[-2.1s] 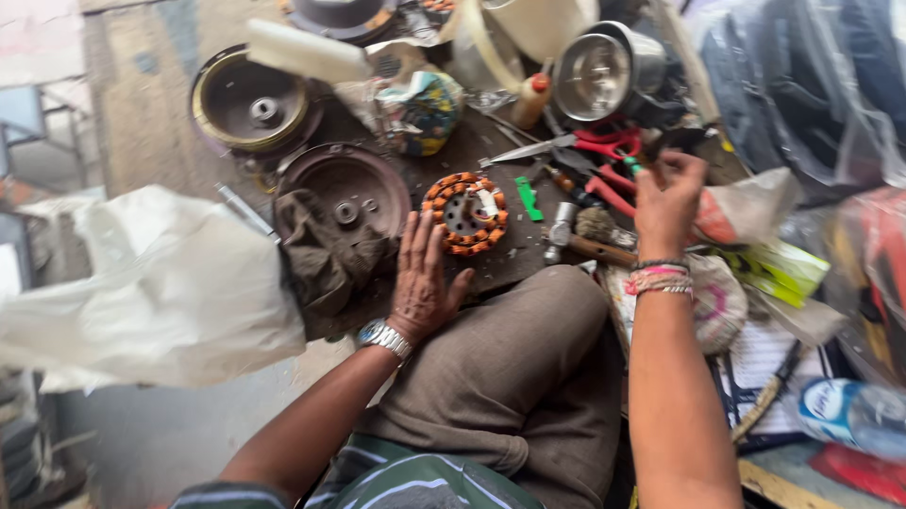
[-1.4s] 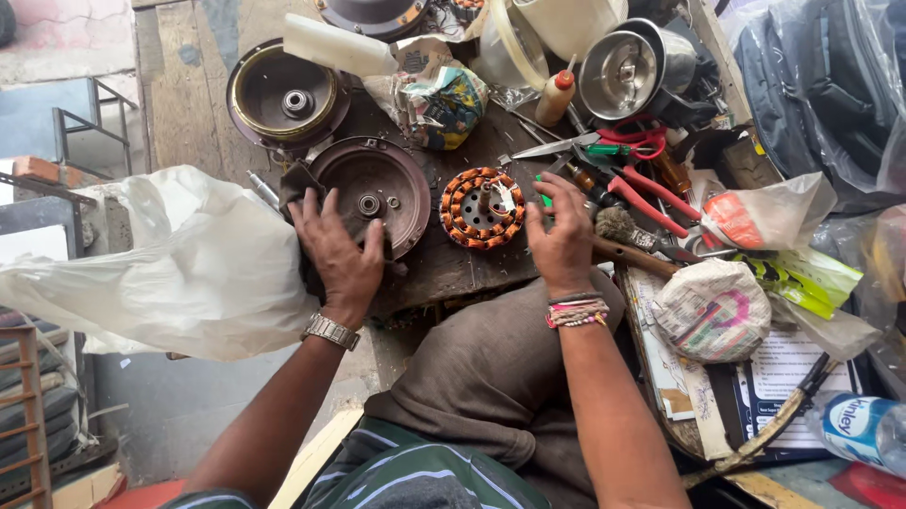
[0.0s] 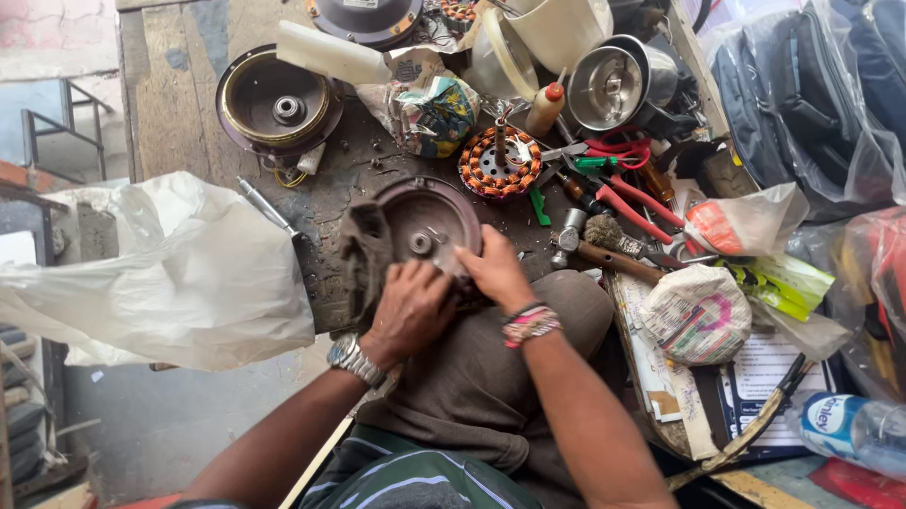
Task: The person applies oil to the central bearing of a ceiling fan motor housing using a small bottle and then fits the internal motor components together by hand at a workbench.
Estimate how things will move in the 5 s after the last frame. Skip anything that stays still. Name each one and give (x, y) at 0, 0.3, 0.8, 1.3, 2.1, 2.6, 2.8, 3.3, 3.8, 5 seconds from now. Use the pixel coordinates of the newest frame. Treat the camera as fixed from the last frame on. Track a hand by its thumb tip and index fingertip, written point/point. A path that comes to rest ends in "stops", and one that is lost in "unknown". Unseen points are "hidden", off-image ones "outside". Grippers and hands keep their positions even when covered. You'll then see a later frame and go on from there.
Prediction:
maroon fan motor cover: (422, 240) (448, 251) (451, 248) (453, 251) (418, 255) (441, 243) (434, 261) (443, 251) (442, 250) (447, 243)
small oil bottle with red cap: (545, 109) (545, 109) (545, 109) (545, 109) (545, 109) (545, 109) (545, 109) (545, 109) (545, 109) (587, 121)
dark brown rag: (365, 262) (339, 225) (312, 221) stops
left hand: (452, 295)/(447, 280) (357, 226)/(358, 230) (471, 251)/(461, 240) (393, 182)/(384, 173) (336, 165)/(393, 178) (401, 207)/(397, 184) (392, 223)/(390, 201) (451, 293)/(439, 251) (455, 293)/(438, 247) (455, 284)/(440, 243)
right hand: (456, 247)/(466, 239) (488, 252)/(495, 248) (492, 245)/(505, 232) (494, 248)/(507, 234) (490, 277)/(464, 248) (491, 263)/(498, 231) (488, 264)/(495, 238) (498, 251)/(505, 232) (497, 247)/(503, 230) (575, 129)/(612, 114)

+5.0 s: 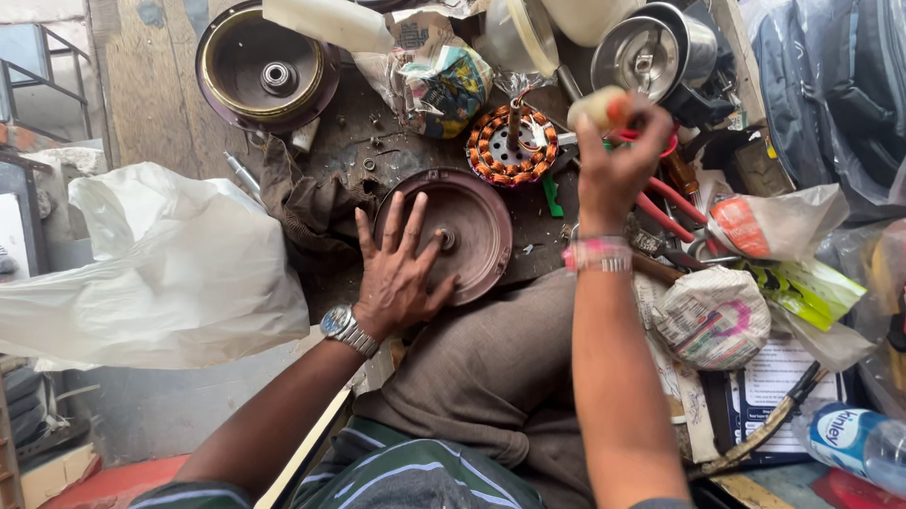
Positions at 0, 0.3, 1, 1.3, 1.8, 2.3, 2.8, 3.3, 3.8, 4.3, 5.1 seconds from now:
small oil bottle with red cap: (600, 112) (532, 225) (492, 249) stops
right hand: (586, 120)/(627, 105) (511, 243)/(535, 206) (487, 264)/(522, 224) stops

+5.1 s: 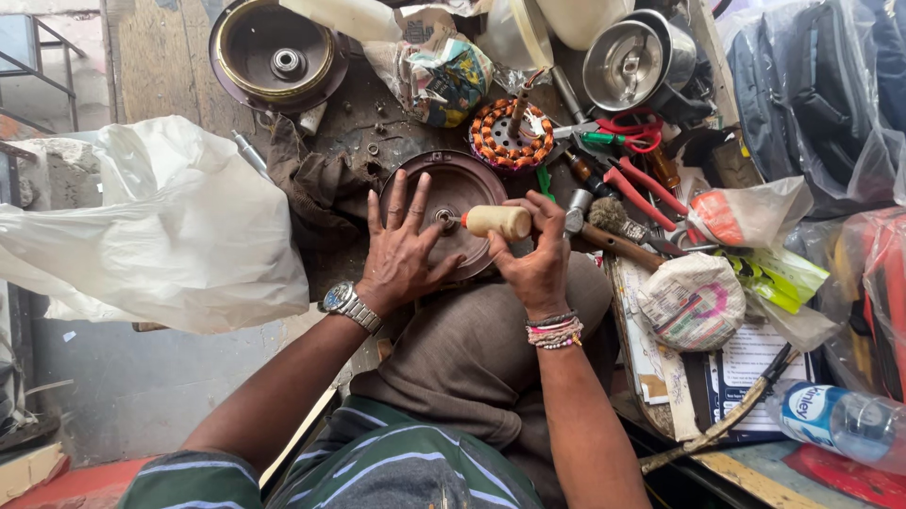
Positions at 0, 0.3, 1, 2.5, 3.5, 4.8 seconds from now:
small oil bottle with red cap: (495, 221) (546, 205) (552, 206) (511, 216) stops
right hand: (492, 232)/(530, 196) (570, 207)/(581, 189) (580, 206)/(579, 190) (509, 224)/(553, 184) (502, 225)/(544, 185) (503, 225)/(545, 185)

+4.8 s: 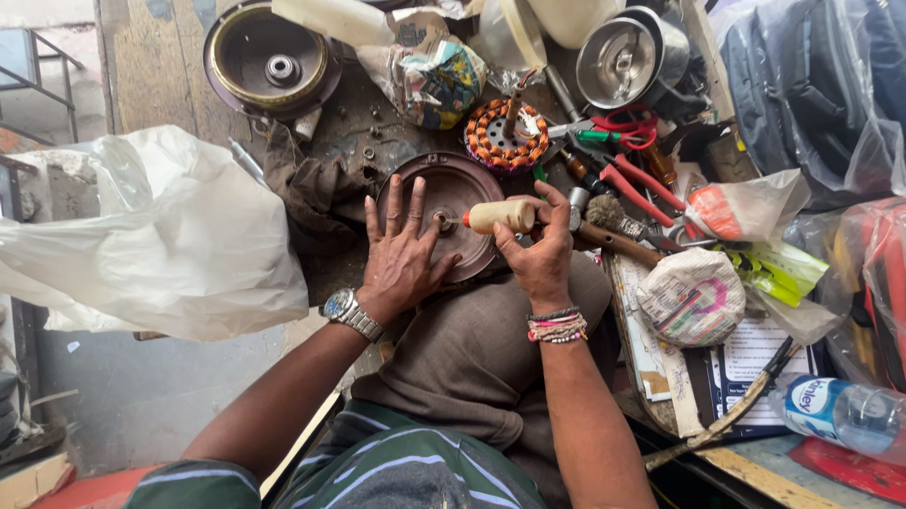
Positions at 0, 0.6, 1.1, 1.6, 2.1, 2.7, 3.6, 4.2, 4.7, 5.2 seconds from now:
small oil bottle with red cap: (500, 216) (498, 216) (496, 217) (512, 209) (525, 204) stops
right hand: (497, 224)/(537, 183) (493, 222)/(535, 182) (491, 226)/(533, 184) (519, 213)/(560, 180) (537, 209)/(570, 181) stops

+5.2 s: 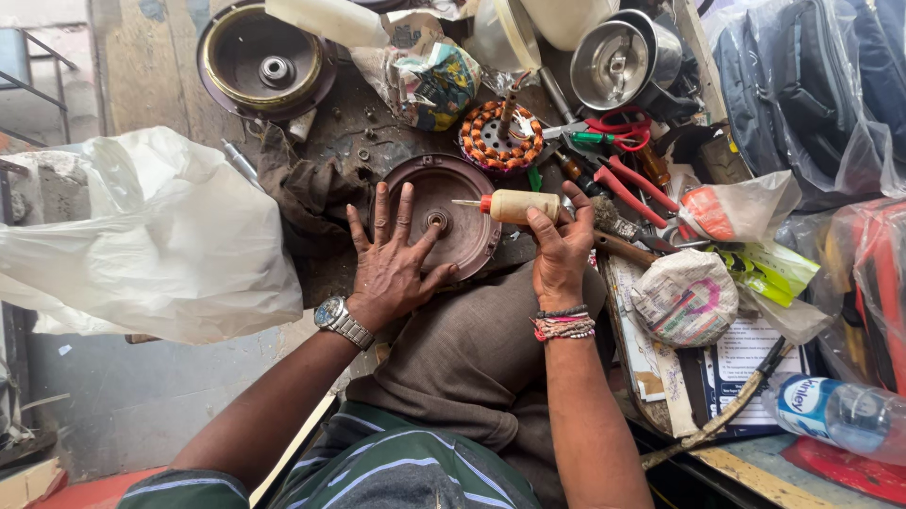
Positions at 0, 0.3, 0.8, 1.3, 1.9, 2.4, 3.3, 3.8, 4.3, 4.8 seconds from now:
maroon fan motor cover: (436, 219) (435, 219) (435, 220) (435, 222) (437, 222) (405, 118) (416, 58) stops
maroon flanged motor housing: (269, 65) (269, 65) (269, 65) (269, 65) (269, 65) (269, 65) (272, 56) (287, 29) (375, 182) (417, 233)
brass-coloured rotor ring: (262, 55) (262, 55) (262, 55) (262, 55) (262, 55) (262, 55) (260, 50) (239, 6) (333, 143) (422, 231)
small oil bottle with red cap: (522, 206) (521, 208) (521, 208) (545, 202) (549, 202) (548, 200) (548, 197) (552, 193) (556, 194) (560, 198)
left hand: (453, 268)/(439, 225) (455, 267)/(436, 225) (455, 268)/(435, 224) (433, 252)/(396, 189) (374, 230)/(326, 172) (333, 155)/(252, 92) (291, 61)/outside (262, 27)/outside (344, 160)/(288, 93) (442, 283)/(472, 256)
right hand: (533, 212)/(567, 183) (533, 212)/(566, 184) (532, 213)/(565, 184) (571, 207)/(570, 191) (573, 207)/(573, 192) (574, 204)/(574, 188) (575, 203)/(579, 186) (579, 198)/(580, 184) (582, 202)/(584, 186) (587, 207)/(588, 189)

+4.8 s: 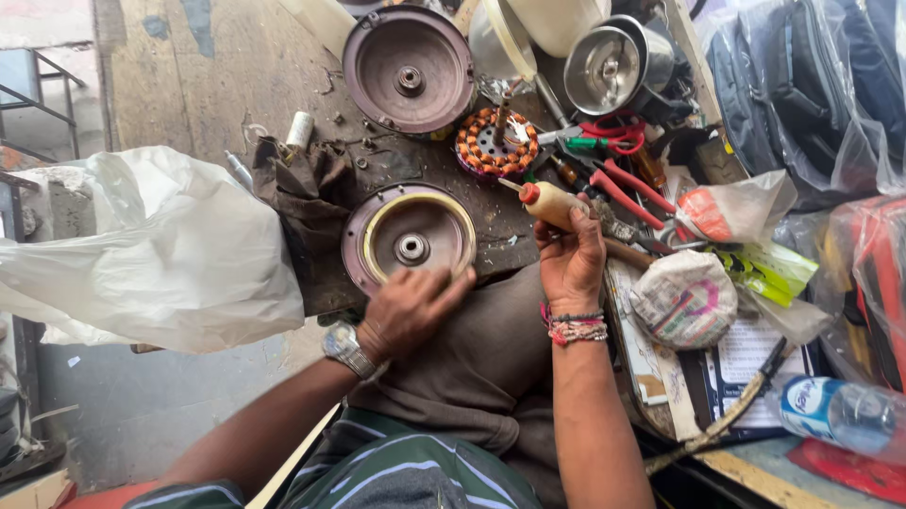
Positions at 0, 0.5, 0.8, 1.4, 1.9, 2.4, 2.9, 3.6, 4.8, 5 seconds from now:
maroon flanged motor housing: (411, 245) (409, 242) (409, 242) (409, 242) (430, 238) stops
brass-coloured rotor ring: (418, 242) (419, 233) (368, 179) (307, 184) stops
small oil bottle with red cap: (553, 205) (552, 206) (550, 209) (544, 213) (503, 226) (485, 235) (485, 236) stops
left hand: (438, 293)/(467, 265) (433, 282)/(444, 249) (372, 221)/(360, 168) (420, 320)/(394, 257) (439, 273)/(422, 225) (444, 275)/(430, 234) (441, 274)/(427, 234) stops
right hand: (580, 213)/(581, 196) (576, 214)/(579, 197) (576, 217)/(579, 199) (568, 223)/(578, 198) (506, 238)/(556, 196) (479, 248)/(520, 199) (480, 248)/(520, 199) (477, 253)/(515, 205) stops

